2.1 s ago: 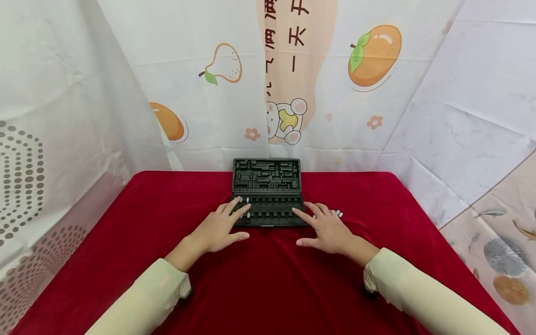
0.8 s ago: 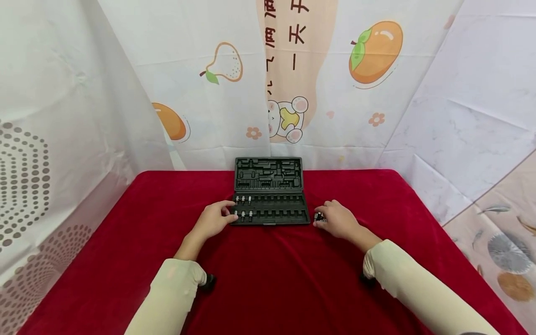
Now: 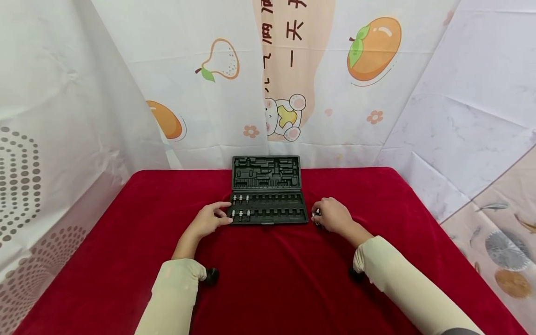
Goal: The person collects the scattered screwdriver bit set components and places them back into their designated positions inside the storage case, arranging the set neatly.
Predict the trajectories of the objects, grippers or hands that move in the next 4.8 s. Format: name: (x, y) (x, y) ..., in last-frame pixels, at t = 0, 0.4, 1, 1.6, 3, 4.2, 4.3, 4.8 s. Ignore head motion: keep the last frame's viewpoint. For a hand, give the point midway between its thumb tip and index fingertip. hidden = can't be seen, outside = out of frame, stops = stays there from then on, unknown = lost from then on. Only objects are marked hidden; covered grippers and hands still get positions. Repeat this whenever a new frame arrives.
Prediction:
silver socket bit: (314, 216) (311, 217) (308, 212) (303, 212) stops
right hand: (312, 219) (310, 219) (307, 212) (302, 211) (299, 209) (315, 211) stops

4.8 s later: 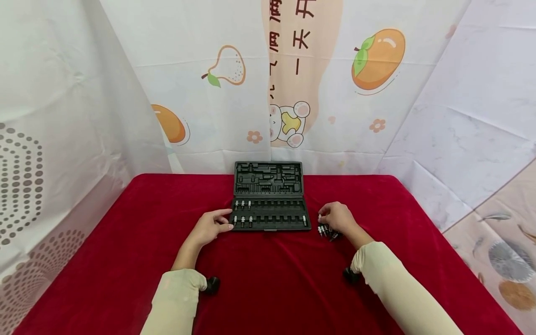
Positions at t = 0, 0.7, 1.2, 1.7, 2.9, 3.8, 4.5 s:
silver socket bit: (320, 217) (316, 215) (313, 212) (305, 214) (298, 217) stops
right hand: (318, 219) (315, 217) (312, 212) (304, 214) (296, 216) stops

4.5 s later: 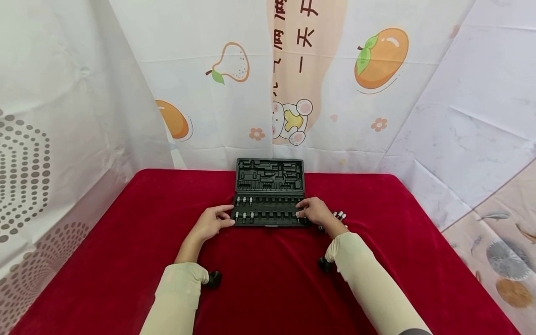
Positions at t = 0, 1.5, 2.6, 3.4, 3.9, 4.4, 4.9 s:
right hand: (295, 212) (294, 212) (306, 209) (323, 218) (322, 219) (319, 218) (314, 213)

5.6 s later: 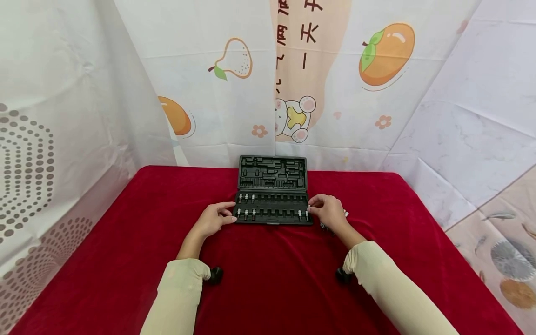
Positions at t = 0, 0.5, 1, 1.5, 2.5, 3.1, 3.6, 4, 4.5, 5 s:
silver socket bit: (309, 208) (300, 211) (295, 213) stops
right hand: (307, 209) (298, 210) (293, 211) (290, 211) (289, 209) (289, 209) (289, 209) (289, 208) (291, 205) (303, 203)

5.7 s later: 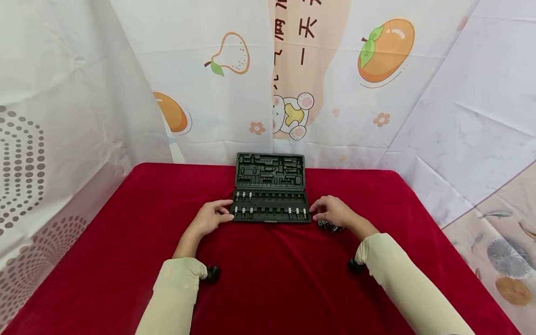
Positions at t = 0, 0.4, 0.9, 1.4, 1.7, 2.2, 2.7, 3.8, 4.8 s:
silver socket bit: (320, 223) (320, 223) (319, 221) (317, 218) (315, 215) (307, 210) (299, 207) (285, 210) (283, 211)
right hand: (311, 217) (316, 224) (318, 226) (316, 221) (314, 218) (306, 211) (297, 210) (283, 210) (280, 207)

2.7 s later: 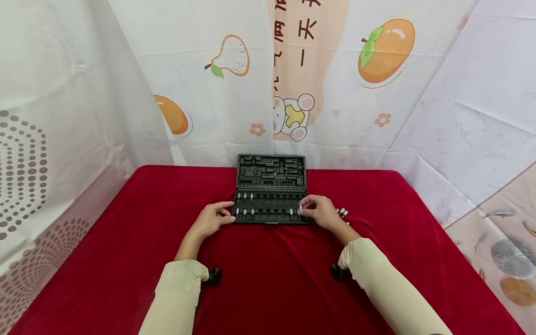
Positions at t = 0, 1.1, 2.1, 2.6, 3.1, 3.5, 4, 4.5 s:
silver socket bit: (301, 208) (286, 211) stops
right hand: (299, 211) (284, 211) (281, 209) (281, 208) (280, 208) (280, 208) (282, 205) (296, 201)

